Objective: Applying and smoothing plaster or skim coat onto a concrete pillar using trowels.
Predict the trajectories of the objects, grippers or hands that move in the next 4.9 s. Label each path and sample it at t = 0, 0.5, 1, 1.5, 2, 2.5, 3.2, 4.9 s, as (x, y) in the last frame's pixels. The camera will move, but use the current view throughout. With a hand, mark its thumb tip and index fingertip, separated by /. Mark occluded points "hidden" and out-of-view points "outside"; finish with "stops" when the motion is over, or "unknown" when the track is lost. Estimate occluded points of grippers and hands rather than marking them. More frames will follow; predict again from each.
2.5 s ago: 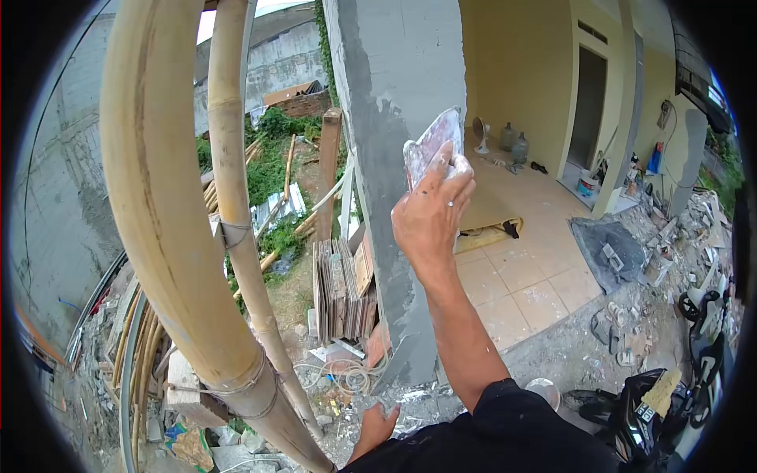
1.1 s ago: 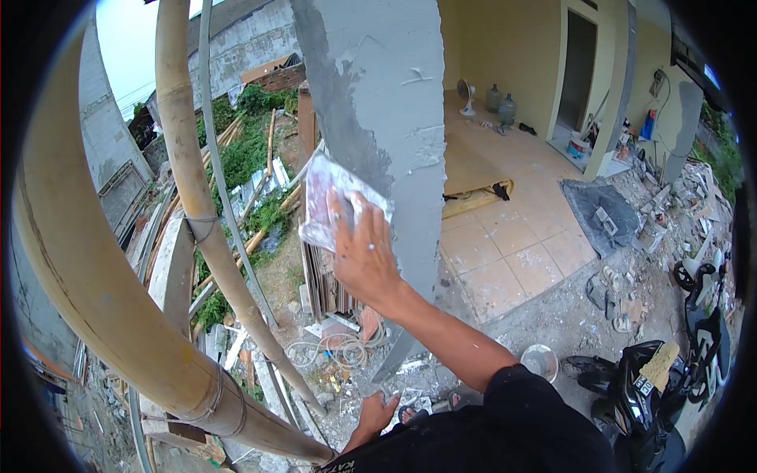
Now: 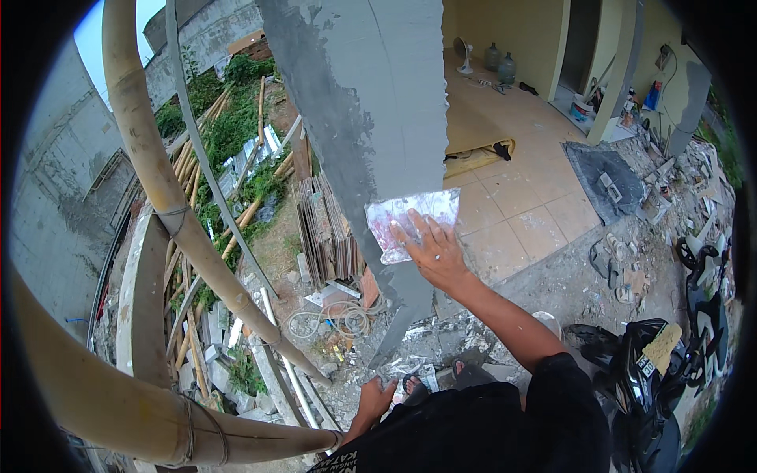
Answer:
pink and white plastic plaster spreader: (412, 222) (374, 88) (399, 277) (362, 268) (401, 233) (402, 231) (371, 212) (346, 103)
metal trowel with wooden handle: (388, 343) (386, 354) (366, 368) (349, 381) (341, 389) (355, 381) (364, 358) (365, 356)
left hand: (396, 381)/(382, 389) (399, 383)/(387, 395) (379, 401)/(368, 414) (363, 409)/(355, 421) (362, 409)/(354, 421) (368, 410)/(359, 422) (367, 408)/(359, 419) (376, 390)/(366, 403)
right hand: (421, 245)/(400, 224) (432, 115)/(371, 78) (393, 305)/(388, 276) (357, 293)/(373, 263) (370, 250)/(412, 229) (380, 255)/(406, 231) (349, 251)/(384, 213) (391, 125)/(375, 99)

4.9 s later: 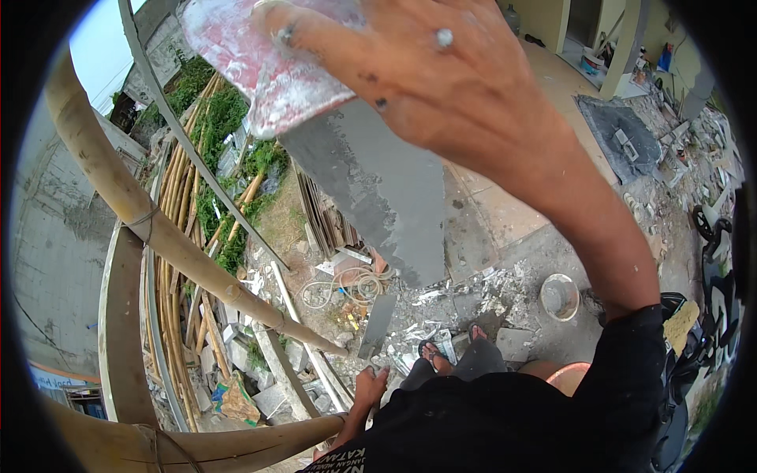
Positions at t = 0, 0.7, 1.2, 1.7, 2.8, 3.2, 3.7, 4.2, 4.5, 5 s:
pink and white plastic plaster spreader: (278, 59) (421, 243) (247, 3) (417, 223) (423, 265) (386, 258) (414, 245) (408, 264) (400, 245) (341, 234)
metal trowel with wooden handle: (376, 331) (384, 330) (380, 316) (366, 331) (339, 344) (357, 328) (356, 326) (357, 329) (352, 327) (364, 325)
left hand: (389, 367)/(380, 380) (393, 366)/(381, 377) (392, 353)/(383, 364) (382, 364)/(375, 378) (348, 367)/(343, 377) (351, 363)/(345, 370) (349, 354)/(345, 363) (346, 359)/(340, 365) (346, 357)/(340, 355) (361, 354)/(353, 359)
right hand: (349, 76)/(318, 45) (429, 265)/(412, 251) outside (425, 245)/(410, 233) (410, 280)/(429, 262) (369, 270)/(388, 255) (394, 256)/(417, 250) (388, 285)/(415, 265) (379, 256)/(401, 252) (338, 285)/(366, 234)

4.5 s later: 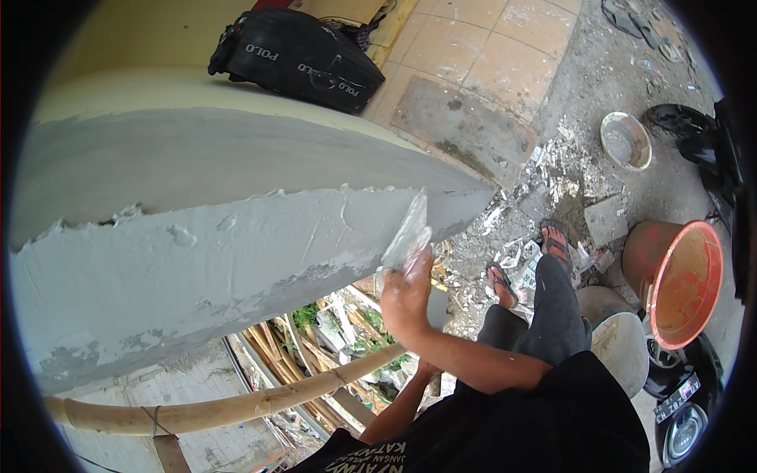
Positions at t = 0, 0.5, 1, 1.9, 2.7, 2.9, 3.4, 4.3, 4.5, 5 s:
pink and white plastic plaster spreader: (406, 239) (254, 376) (570, 188) (550, 177) (560, 216) (556, 199) (500, 210) (485, 214) (481, 210) (501, 222)
metal trowel with wooden handle: (436, 312) (446, 306) (494, 255) (524, 203) (531, 220) (505, 249) (438, 274) (442, 259) (432, 256) (444, 256)
left hand: (445, 347)/(440, 346) (458, 337)/(452, 347) (500, 298)/(495, 315) (520, 238)/(513, 246) (522, 246)/(515, 238) (502, 267)/(498, 258) (469, 279)/(471, 281) (467, 271)/(471, 274) stops
right hand: (387, 273)/(415, 243) (303, 412)/(266, 377) (588, 199)/(588, 184) (557, 186)/(554, 179) (575, 217)/(566, 203) (571, 212)/(564, 195) (499, 226)/(505, 205) (480, 221)/(488, 204) (472, 224)/(483, 203) (502, 236)/(505, 219)

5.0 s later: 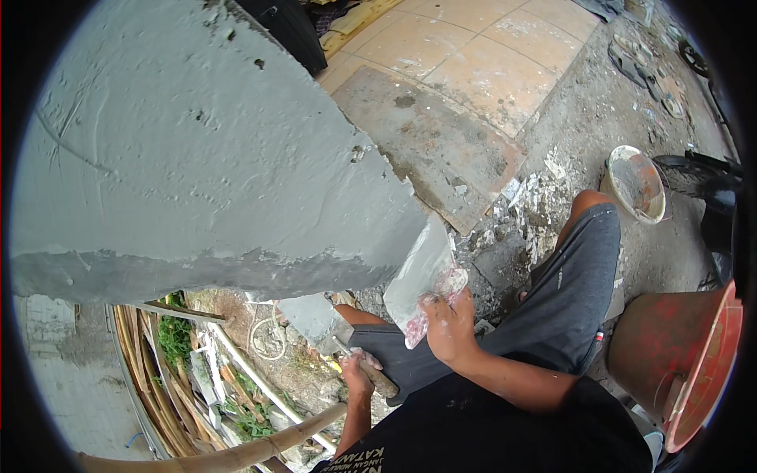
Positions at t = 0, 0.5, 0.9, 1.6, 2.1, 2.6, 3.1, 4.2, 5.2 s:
pink and white plastic plaster spreader: (423, 277) (495, 250) (517, 295) (519, 300) (473, 235) (332, 190) (466, 254) (392, 241) (333, 215)
metal trowel with wooden handle: (319, 325) (372, 344) (446, 294) (467, 269) (391, 323) (377, 349) (383, 324) (397, 322) (391, 324)
left hand: (357, 352)/(363, 357) (381, 383)/(382, 392) (425, 358)/(417, 370) (444, 322)/(435, 315) (390, 368)/(389, 374) (390, 373)/(390, 379) (388, 369)/(391, 374) (403, 370)/(403, 377) (397, 371)/(398, 377)
right hand: (422, 304)/(432, 272) (508, 298)/(520, 256) (550, 332)/(536, 312) (561, 287)/(540, 247) (465, 294)/(491, 226) (320, 246)/(344, 177) (507, 288)/(509, 246) (405, 268)/(383, 255) (362, 256)/(326, 224)

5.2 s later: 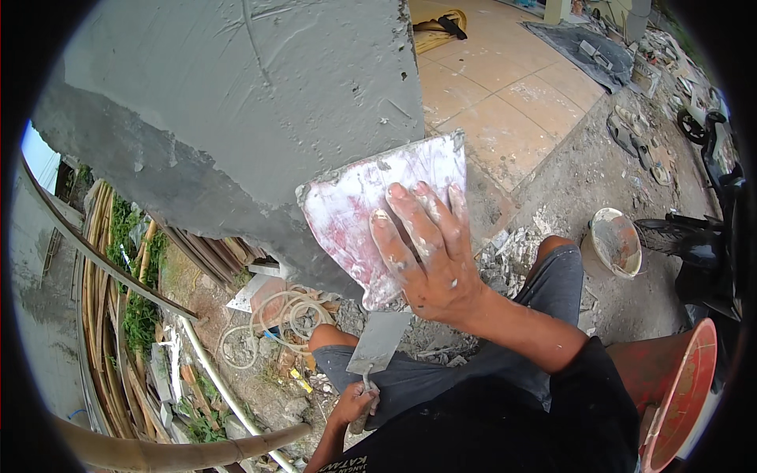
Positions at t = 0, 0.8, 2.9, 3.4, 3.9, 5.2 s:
pink and white plastic plaster spreader: (384, 213) (500, 269) (230, 239) (182, 155) hidden hidden
metal trowel with wooden handle: (376, 345) (392, 348) outside (295, 451) (314, 452) hidden
left hand: (376, 391)/(376, 398) (376, 388)/(364, 404) outside outside outside unknown
right hand: (398, 255)/(381, 218) (525, 291)/(520, 269) (252, 355)/(317, 320) (36, 219)/(185, 199) unknown

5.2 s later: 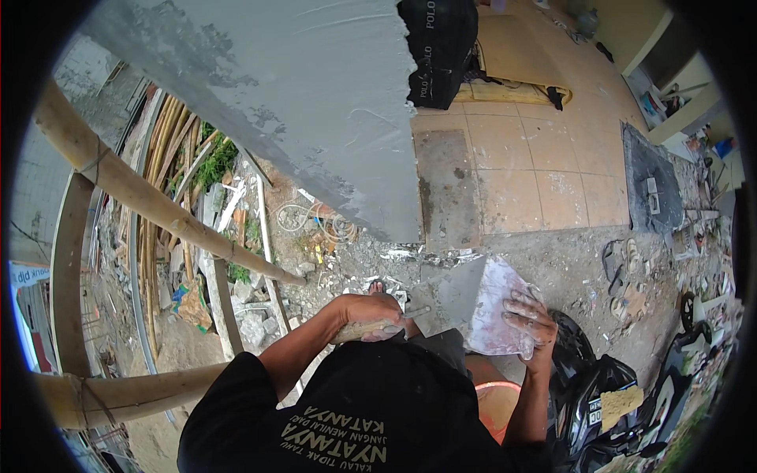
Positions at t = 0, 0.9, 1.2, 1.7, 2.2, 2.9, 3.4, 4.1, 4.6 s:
pink and white plastic plaster spreader: (502, 307) (399, 234) (399, 244) (377, 190) (342, 110) (575, 259) (475, 306) (471, 242) (420, 232)
metal trowel with wooden handle: (447, 302) (322, 289) (322, 286) (340, 286) (346, 278) (357, 274) (390, 283) (409, 298) (316, 296)
left hand: (403, 320)/(387, 329) (308, 339)/(306, 352) (308, 334)/(309, 344) (320, 332)/(319, 341) (327, 320)/(328, 327) (331, 322)/(331, 328) (346, 338)/(335, 350) (397, 351)/(388, 340) (337, 352)/(342, 372)
right hand: (508, 330)/(505, 319) (412, 264)/(422, 258) (402, 256)/(413, 243) (383, 185)/(399, 169) (369, 69)/(375, 75) (555, 330)/(602, 293) (505, 360)/(506, 318) (494, 261)/(502, 236) (446, 237)/(447, 184)

